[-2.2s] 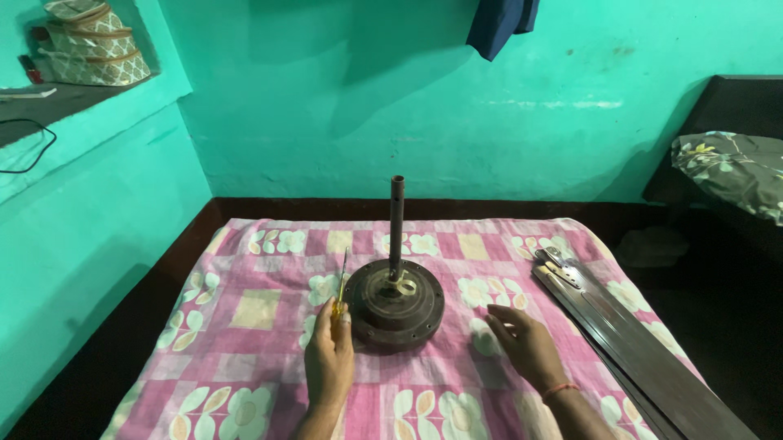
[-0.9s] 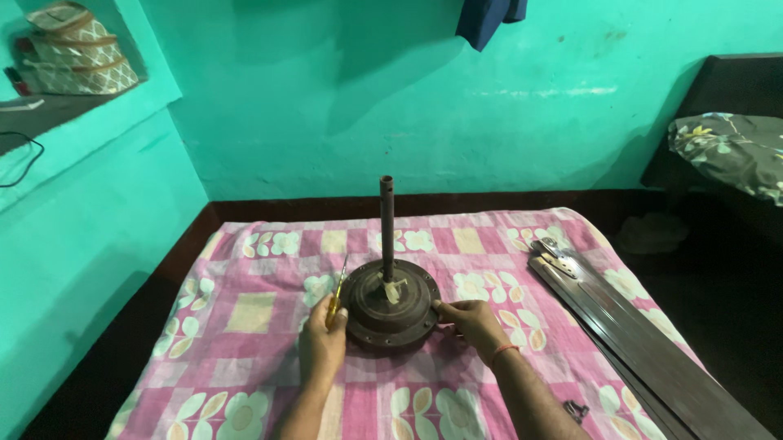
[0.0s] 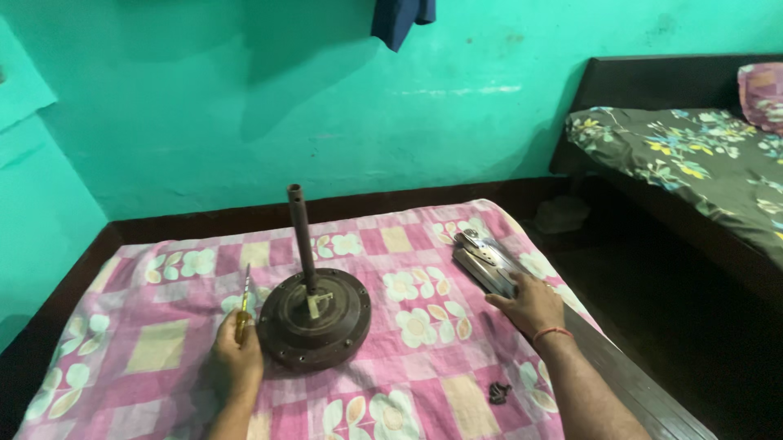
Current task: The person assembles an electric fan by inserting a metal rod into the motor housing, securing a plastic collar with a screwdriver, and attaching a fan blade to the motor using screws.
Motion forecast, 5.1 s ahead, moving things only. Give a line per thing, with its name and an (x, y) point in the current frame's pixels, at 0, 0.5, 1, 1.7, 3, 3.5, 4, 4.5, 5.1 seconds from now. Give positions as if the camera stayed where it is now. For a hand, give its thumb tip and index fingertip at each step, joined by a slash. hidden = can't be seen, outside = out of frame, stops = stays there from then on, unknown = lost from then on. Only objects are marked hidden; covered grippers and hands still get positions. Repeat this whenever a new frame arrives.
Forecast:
glossy brown fan blade: (580, 339) (590, 344) (581, 333) (583, 332) (556, 315) (513, 301) (502, 293) (485, 289) (482, 284)
right hand: (486, 301)/(512, 276) (502, 318)/(534, 282) (501, 323)/(518, 277) (515, 328)/(525, 280) (477, 309)/(473, 253) (452, 333)/(427, 268) (444, 334)/(410, 277) (439, 331)/(406, 278) (444, 329)/(405, 272)

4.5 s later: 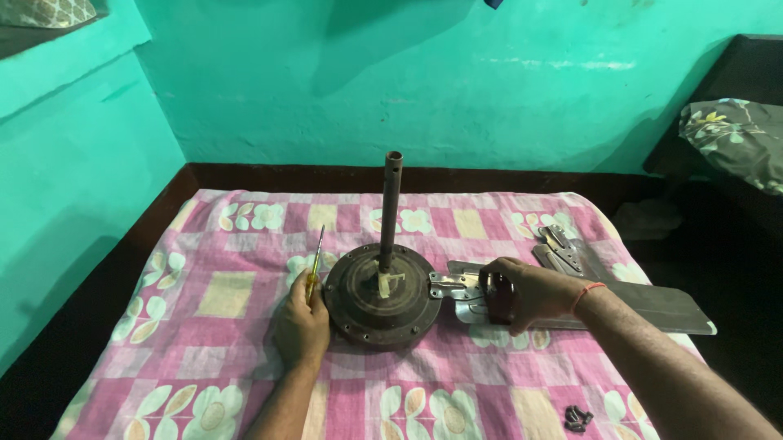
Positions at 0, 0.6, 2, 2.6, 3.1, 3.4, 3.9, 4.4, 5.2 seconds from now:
right hand: (514, 336)/(482, 271) (518, 334)/(481, 264) (579, 411)/(568, 401) (529, 346)/(528, 340) (471, 292)/(465, 282) (446, 283)/(444, 273) (438, 277)/(439, 272) stops

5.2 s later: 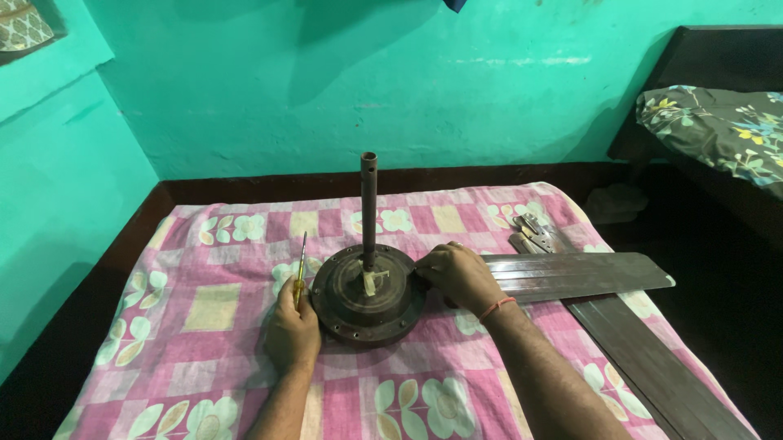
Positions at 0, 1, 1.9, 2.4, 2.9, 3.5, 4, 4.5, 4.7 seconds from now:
yellow-handled screwdriver: (300, 280) (293, 278) (377, 269) (380, 261) (392, 246) (397, 244) (399, 242) (412, 235) (416, 233)
left hand: (305, 292)/(293, 280) (300, 291)/(287, 276) (370, 285)/(363, 250) (388, 263)/(363, 229) (402, 250)/(384, 217) (391, 237)/(376, 201) (394, 238)/(379, 201) (409, 225)/(400, 183) (417, 219)/(411, 174)

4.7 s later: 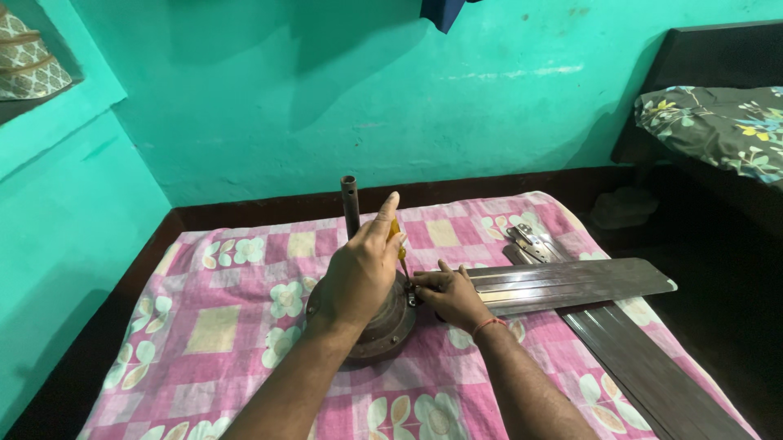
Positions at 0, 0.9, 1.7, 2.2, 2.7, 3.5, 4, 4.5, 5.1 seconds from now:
yellow-handled screwdriver: (400, 251) (397, 248) (410, 252) (411, 260) (412, 250) (414, 233) stops
left hand: (401, 237)/(392, 195) (397, 236)/(388, 197) (407, 213)/(407, 180) (418, 211)/(415, 179) (433, 225)/(426, 183) (424, 217)/(418, 184) (428, 216)/(425, 181) (421, 216)/(419, 179) (421, 212)/(419, 179)

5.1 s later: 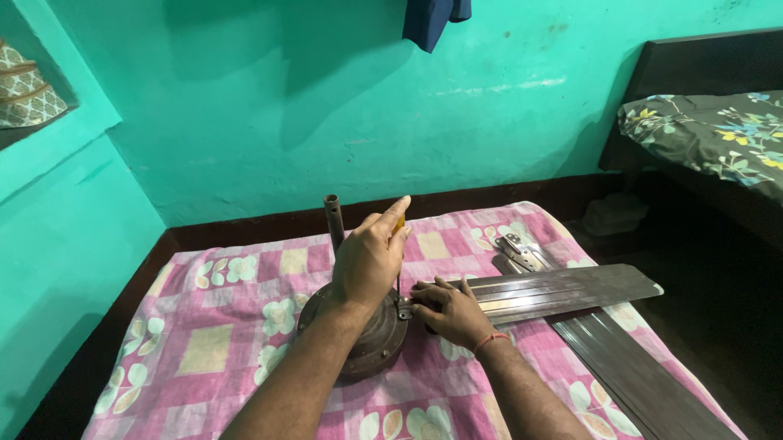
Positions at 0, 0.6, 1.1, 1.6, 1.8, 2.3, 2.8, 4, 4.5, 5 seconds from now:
left hand: (407, 228)/(405, 196) (406, 229)/(397, 195) (400, 225)/(401, 197) (404, 223)/(401, 194) (403, 228)/(400, 203) stops

